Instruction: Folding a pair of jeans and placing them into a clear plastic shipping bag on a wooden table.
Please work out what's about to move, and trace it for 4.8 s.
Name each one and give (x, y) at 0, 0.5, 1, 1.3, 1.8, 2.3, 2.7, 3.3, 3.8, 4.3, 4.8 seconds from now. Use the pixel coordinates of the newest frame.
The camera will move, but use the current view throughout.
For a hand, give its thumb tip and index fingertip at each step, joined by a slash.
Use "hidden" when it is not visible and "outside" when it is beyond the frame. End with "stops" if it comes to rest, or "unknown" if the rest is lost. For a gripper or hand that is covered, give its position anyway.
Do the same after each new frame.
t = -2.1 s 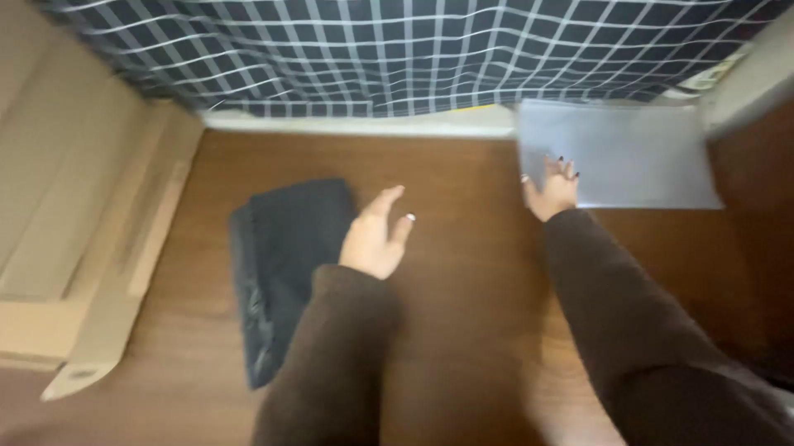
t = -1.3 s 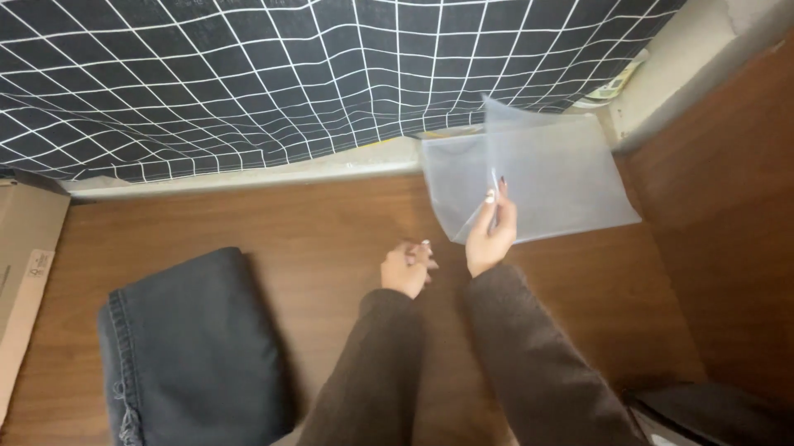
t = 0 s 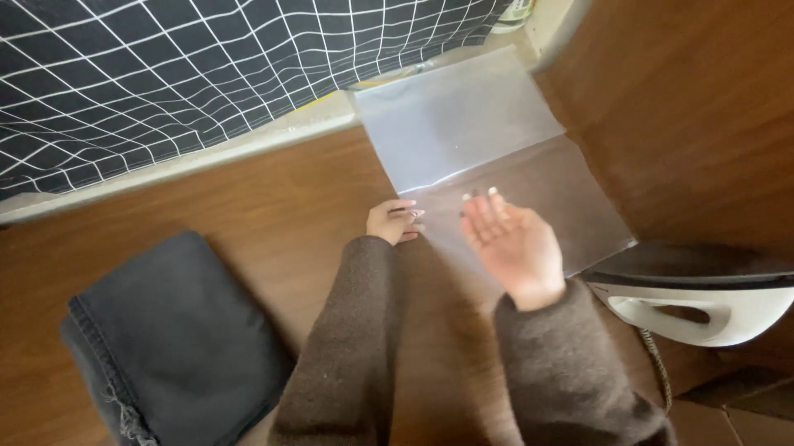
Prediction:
clear plastic zip bag: (486, 173) (475, 182) (412, 235) (396, 254) (369, 243) (285, 294) (282, 314) (438, 217) (440, 225) stops
folded clear plastic bag: (459, 121) (459, 121) (441, 109) (468, 103) (465, 109) stops
left hand: (413, 217)/(413, 204) (399, 206)/(400, 203) (332, 234)/(335, 229) (290, 263)/(295, 260) (250, 252)/(256, 242) (131, 340)/(130, 299) (136, 391)/(133, 352) (336, 203)/(320, 188) (439, 329)/(413, 288) (429, 321)/(406, 276) (441, 345)/(425, 307)
right hand: (509, 208)/(495, 195) (472, 168)/(467, 175) (461, 145)/(465, 135) (481, 141)/(485, 128) (441, 175)/(449, 185) (361, 223)/(369, 222) (341, 223)/(344, 215) (527, 181)/(530, 177) (530, 191)/(531, 186) (540, 365)/(540, 358) (521, 363)/(529, 354)

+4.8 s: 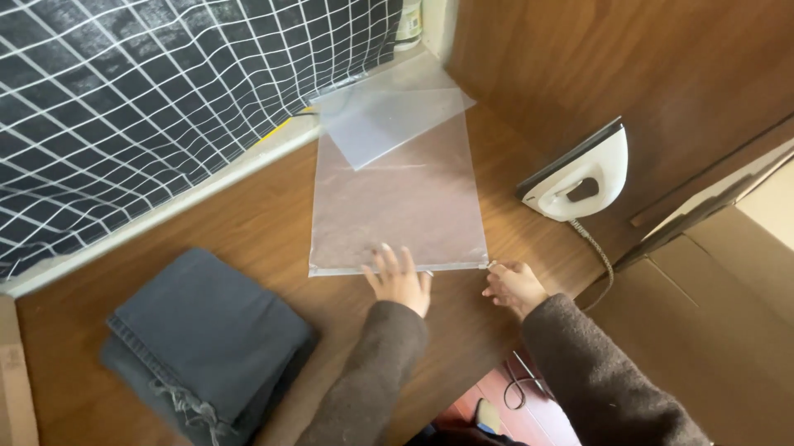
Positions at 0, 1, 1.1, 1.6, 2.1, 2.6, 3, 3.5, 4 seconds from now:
clear plastic zip bag: (397, 188) (402, 202) (402, 201) (405, 195) (413, 186) (423, 186) (427, 187) (426, 201) (425, 193)
left hand: (425, 275)/(404, 251) (481, 260)/(485, 279) (479, 260)/(481, 275) (452, 249)/(457, 262) (401, 252)/(405, 262) (366, 253)/(371, 263) (341, 261)/(347, 271) (341, 268)/(349, 281) (229, 349)/(239, 351)
right hand: (490, 267)/(498, 265) (484, 266)/(488, 282) (486, 265)/(489, 280) (484, 256)/(486, 268) (503, 253)/(505, 264) (524, 253)/(521, 262) (536, 252)/(531, 258) (529, 271)/(531, 288) (387, 329)/(385, 345)

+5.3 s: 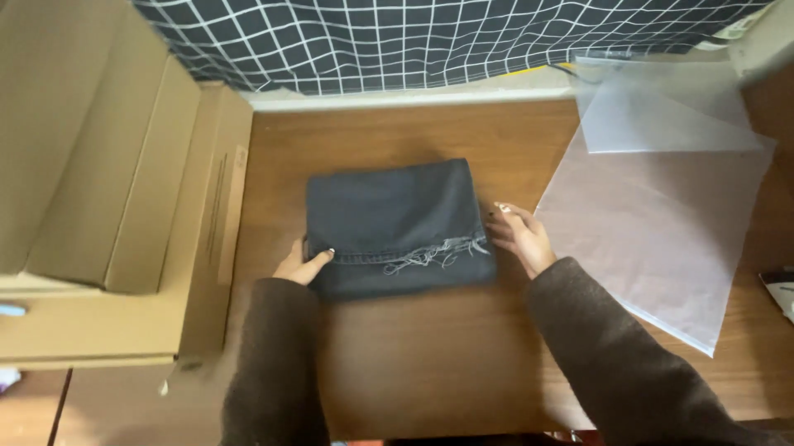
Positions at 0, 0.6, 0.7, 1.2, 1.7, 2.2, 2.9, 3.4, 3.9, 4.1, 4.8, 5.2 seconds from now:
folded dark gray jeans: (397, 229) (422, 289) (434, 304) (449, 311) (446, 300) (454, 304) (469, 315) (490, 304) (479, 270) (473, 263) (473, 257) (478, 258)
clear plastic zip bag: (658, 211) (658, 211) (658, 211) (658, 211) (655, 206) (636, 198) (613, 181) (628, 182) (629, 193) (626, 199) (632, 201) (640, 188)
left hand: (333, 251)/(307, 236) (380, 338)/(324, 324) (412, 357)/(356, 351) (396, 357)/(391, 359) (400, 300)/(374, 303) (412, 294)/(389, 285) (432, 315)/(410, 293) (454, 293)/(438, 268) (446, 255)/(429, 238) (441, 248)/(418, 230) (536, 367)/(528, 367) (550, 332)/(528, 342)
right hand: (502, 208)/(502, 205) (511, 285)/(508, 274) (497, 301)/(506, 288) (475, 304)/(494, 270) (575, 280)/(572, 257) (590, 287)/(582, 257) (546, 254)/(519, 230) (561, 255)/(551, 222) (575, 249)/(554, 206) (566, 246)/(544, 208) (569, 301)/(575, 260) (567, 305)/(586, 291)

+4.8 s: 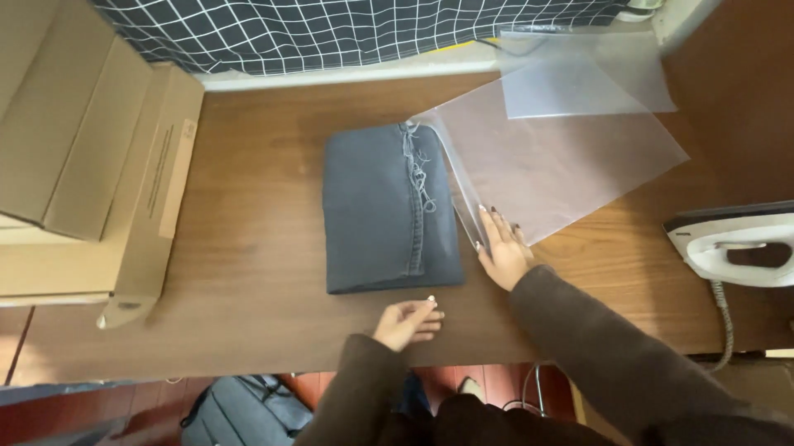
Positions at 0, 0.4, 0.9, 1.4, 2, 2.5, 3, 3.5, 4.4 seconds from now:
folded dark gray jeans: (390, 209) (394, 211) (408, 203) (411, 200) (407, 196) (419, 194) stops
clear plastic zip bag: (546, 159) (561, 151) (563, 152) (569, 147) (583, 157) (589, 157) (591, 156) (592, 155) (594, 148)
left hand: (434, 302)/(434, 306) (444, 268)/(438, 286) (486, 237)/(462, 246) (499, 224)/(468, 231) (492, 221)/(472, 234) (489, 219)/(487, 238) (494, 223)/(495, 227) (481, 230)/(487, 241) (488, 219)/(485, 235)
right hand: (479, 248)/(482, 210) (480, 254)/(495, 240) (486, 252)/(493, 236) (498, 238)/(502, 231) (497, 234)/(501, 236) (497, 227)/(501, 233) (498, 240)/(502, 242) (499, 249)/(495, 248) (494, 228)/(492, 233)

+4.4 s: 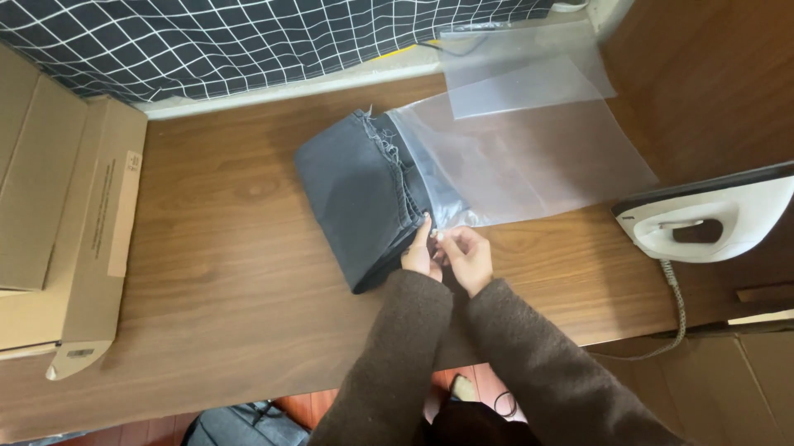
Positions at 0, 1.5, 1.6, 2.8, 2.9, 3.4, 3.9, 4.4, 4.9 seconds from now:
folded dark gray jeans: (372, 198) (357, 242) (357, 244) (372, 238) (372, 238) (376, 242) (371, 233) (381, 234) (384, 227)
clear plastic zip bag: (524, 146) (460, 163) (456, 154) (466, 151) (474, 157) (490, 168) (465, 145) (464, 136) (461, 136)
left hand: (438, 224)/(438, 239) (318, 165)/(307, 136) (330, 168)/(317, 142) (365, 184)/(357, 185) (363, 184)/(356, 185) (364, 185)/(357, 186) (361, 175)/(364, 175) (365, 169)/(364, 178) (368, 160)/(369, 169)
right hand: (440, 234)/(439, 238) (384, 231)/(383, 197) (393, 216)/(391, 199) (355, 140)/(363, 153) (370, 158)/(371, 161) (370, 163)/(376, 162) (347, 148)/(349, 148) (345, 139)/(345, 139) (339, 146)/(338, 144)

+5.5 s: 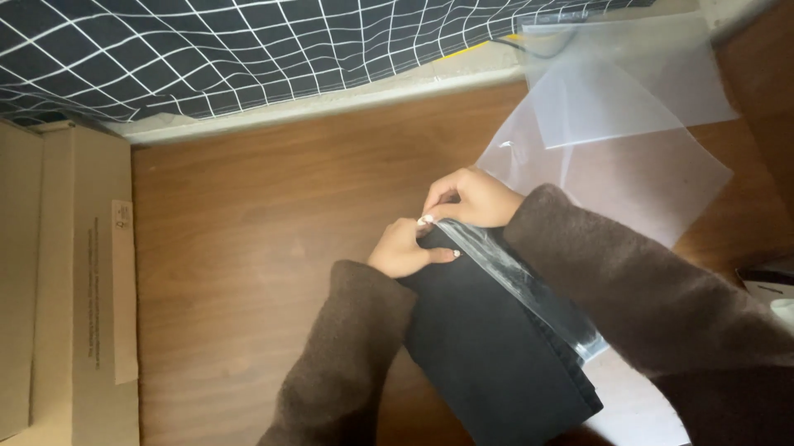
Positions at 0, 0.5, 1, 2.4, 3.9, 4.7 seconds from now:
folded dark gray jeans: (496, 325) (500, 313) (516, 333) (532, 340) (536, 290) (519, 277)
clear plastic zip bag: (583, 192) (586, 199) (610, 212) (636, 200) (699, 211) (674, 211)
left hand: (463, 256)/(438, 240) (441, 240)/(422, 219) (585, 426)/outside (574, 368)/(565, 354) (591, 316)/(558, 318) (578, 319)/(542, 316)
right hand: (423, 220)/(421, 215) (551, 187)/(542, 187) (600, 344)/(576, 344) (591, 304)/(576, 314) (640, 323)/(623, 342) (586, 285)/(596, 275)

